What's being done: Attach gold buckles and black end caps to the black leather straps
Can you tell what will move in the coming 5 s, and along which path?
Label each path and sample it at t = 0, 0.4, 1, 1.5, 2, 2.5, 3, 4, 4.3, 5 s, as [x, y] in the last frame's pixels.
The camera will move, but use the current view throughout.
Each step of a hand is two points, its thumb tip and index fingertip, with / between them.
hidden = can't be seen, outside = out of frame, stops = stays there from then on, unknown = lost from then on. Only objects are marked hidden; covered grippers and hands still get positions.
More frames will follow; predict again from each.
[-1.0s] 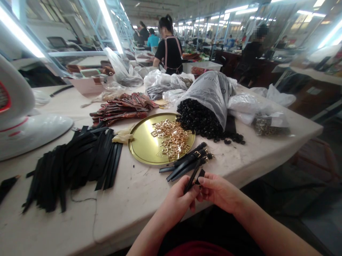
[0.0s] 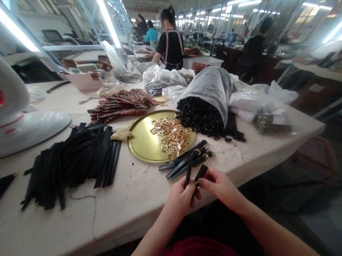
black leather strap: [198, 181] [200, 183] [199, 179] [198, 185] [198, 172] [204, 167] [207, 185] [198, 183] [198, 185] [202, 196]
black leather strap: [188, 179] [190, 181] [194, 183] [188, 179] [190, 168] [196, 164] [196, 182] [194, 177] [196, 180] [196, 191]
black leather strap: [187, 181] [189, 185] [192, 186] [186, 182] [188, 170] [195, 166] [194, 184] [191, 179] [193, 182] [193, 194]
gold buckle: [197, 184] [201, 185] [200, 178] [194, 183] hidden hidden hidden hidden hidden hidden
small black end cap: hidden hidden hidden hidden [228, 139] [223, 146] [213, 173] hidden hidden hidden
left hand: [197, 180]/[198, 188] [201, 185]/[202, 192] [200, 182]/[202, 189] [202, 186]/[196, 182] [202, 170]/[199, 175] [207, 166]/[204, 170] [205, 186]/[204, 188] [199, 184]/[193, 180] [198, 187]/[196, 186] [203, 203]/[201, 200]
right hand: [199, 180]/[200, 180] [203, 178]/[204, 182] [202, 176]/[205, 181] [202, 191]/[198, 192] [232, 140]/[228, 137] [220, 148]/[223, 150] [214, 177]/[214, 172] [202, 185]/[197, 179] [203, 191]/[201, 187] [206, 195]/[206, 192]

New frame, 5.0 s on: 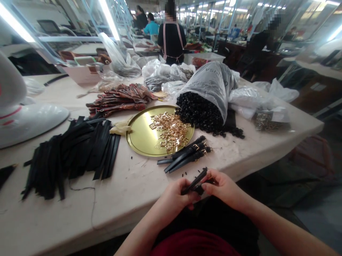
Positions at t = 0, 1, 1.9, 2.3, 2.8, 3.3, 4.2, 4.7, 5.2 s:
black leather strap: [199, 188] [182, 154] [179, 155] [179, 155] hidden hidden hidden hidden hidden
black leather strap: [192, 184] [156, 155] [158, 163] [165, 166] [183, 168] [189, 161] [160, 162] [167, 158] [176, 165]
black leather strap: [190, 187] [154, 159] [153, 172] [159, 174] [176, 174] [182, 169] [154, 168] [160, 164] [169, 178]
gold buckle: hidden hidden hidden hidden hidden hidden [181, 137] [179, 141] [188, 155]
small black end cap: hidden hidden hidden [197, 126] [195, 141] [194, 145] hidden hidden hidden
left hand: [199, 195]/[197, 193] [160, 152]/[162, 154] [161, 158]/[165, 159] [167, 161]/[171, 162] [185, 160]/[185, 162] [192, 162]/[192, 164] [161, 155]/[167, 161] [169, 151]/[172, 158] [180, 161]/[181, 165]
right hand: [203, 188]/[202, 185] [195, 144]/[194, 142] [176, 138]/[178, 138] [198, 129]/[199, 128] [196, 138]/[199, 141] [196, 146]/[196, 145] [182, 138]/[182, 140] [180, 138]/[181, 141] [191, 156]/[190, 157]

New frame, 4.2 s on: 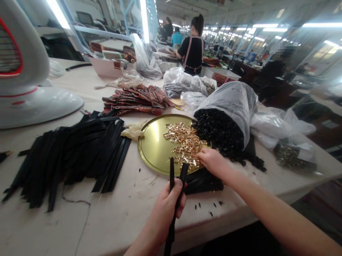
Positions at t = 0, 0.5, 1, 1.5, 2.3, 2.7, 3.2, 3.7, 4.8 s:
black leather strap: [180, 188] [188, 185] [203, 201] [210, 211] [214, 202] [211, 195] [210, 197] [225, 212] [209, 181]
black leather strap: [172, 196] [180, 192] [194, 220] [202, 231] [203, 209] [199, 199] [202, 200] [211, 216] [196, 186]
gold buckle: [199, 156] [205, 166] [221, 193] [225, 214] [213, 200] [211, 195] [208, 195] hidden hidden
left hand: [183, 180]/[187, 188] [193, 177]/[193, 185] [211, 198]/[208, 201] [226, 216]/[219, 218] [217, 207]/[215, 207] [216, 200]/[209, 202] [215, 204]/[208, 208] [226, 217]/[218, 216] [208, 183]/[204, 188]
right hand: [201, 158]/[200, 160] [207, 163]/[206, 165] [226, 196]/[222, 194] [232, 226]/[229, 224] [216, 203]/[212, 197] [216, 188]/[213, 196] [215, 198]/[214, 198] [242, 205]/[230, 207] [222, 172]/[214, 168]

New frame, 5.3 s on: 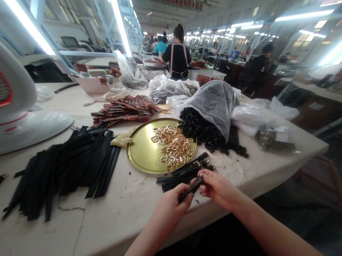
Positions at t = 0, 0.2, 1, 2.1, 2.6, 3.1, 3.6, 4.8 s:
black leather strap: [192, 188] [194, 195] [195, 195] [193, 196] [199, 217] [200, 222] [198, 209] [195, 199]
black leather strap: [184, 195] [184, 201] [182, 199] [186, 192] [188, 211] [190, 214] [186, 204] [187, 196]
gold buckle: hidden hidden hidden hidden [210, 203] [214, 206] [212, 203] [205, 193]
left hand: [192, 196]/[193, 199] [190, 203]/[192, 204] [191, 201]/[191, 205] [196, 197]/[193, 197] [199, 225]/[194, 219] [200, 228]/[197, 223] [197, 212]/[197, 209] [196, 207]/[193, 205]
right hand: [201, 175]/[200, 176] [201, 179]/[200, 180] [199, 184]/[197, 185] [196, 195]/[190, 190] [204, 214]/[214, 210] [204, 214]/[204, 213] [205, 205]/[203, 207] [200, 198]/[199, 195]

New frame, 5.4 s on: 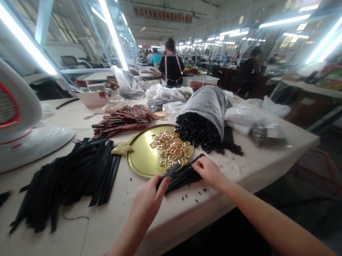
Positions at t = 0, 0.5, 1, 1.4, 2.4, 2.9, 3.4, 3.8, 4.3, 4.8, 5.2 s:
black leather strap: [165, 178] [171, 184] [185, 199] [193, 209] [194, 215] [189, 210] [195, 224] [199, 212] [188, 187] [162, 178] [166, 180]
gold buckle: hidden hidden hidden hidden hidden hidden hidden hidden hidden [184, 152] [184, 160]
small black end cap: hidden [206, 149] [194, 165] [203, 177] [203, 180] [204, 177] [206, 188] [206, 197] hidden hidden hidden
left hand: [169, 180]/[169, 183] [175, 175]/[178, 173] [190, 188]/[194, 185] [196, 205]/[200, 200] [198, 203]/[202, 197] [193, 194]/[200, 197] [203, 210]/[206, 208] [200, 217]/[206, 218] [186, 189]/[187, 181] [166, 173]/[168, 178] [174, 176]/[175, 179]
right hand: [194, 166]/[196, 168] [208, 146]/[209, 147] [198, 166]/[194, 163] [206, 176]/[203, 170] [204, 178]/[206, 181] [205, 175]/[205, 177] [207, 183]/[209, 188] [208, 198]/[207, 193] [187, 189]/[189, 185] [186, 156]/[186, 154] [182, 162]/[184, 162]

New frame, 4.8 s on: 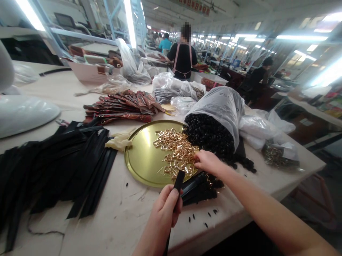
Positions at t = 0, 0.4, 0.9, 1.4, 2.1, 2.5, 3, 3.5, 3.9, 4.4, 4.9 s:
black leather strap: [175, 196] [182, 201] [217, 234] [219, 239] [210, 217] [211, 211] [214, 227] [228, 247] [228, 238] [223, 226] [210, 201]
gold buckle: [195, 159] [201, 173] [232, 231] [238, 244] [226, 208] [223, 196] [216, 221] [230, 241] [225, 235] [220, 224] hidden
left hand: [180, 189]/[181, 196] [194, 199]/[192, 200] [231, 234]/[225, 238] [232, 251]/[229, 241] [220, 219]/[219, 223] [214, 211]/[215, 219] [219, 230]/[220, 226] [237, 249]/[229, 249] [235, 242]/[229, 246] [229, 231]/[214, 234] [214, 199]/[208, 209]
right hand: [197, 165]/[197, 162] [199, 176]/[200, 176] [233, 231]/[219, 224] outside/[225, 230] [229, 213]/[222, 200] [228, 199]/[222, 191] [220, 225]/[216, 215] [239, 239]/[239, 248] [235, 237]/[235, 243] [235, 229]/[229, 239] [222, 162]/[222, 162]

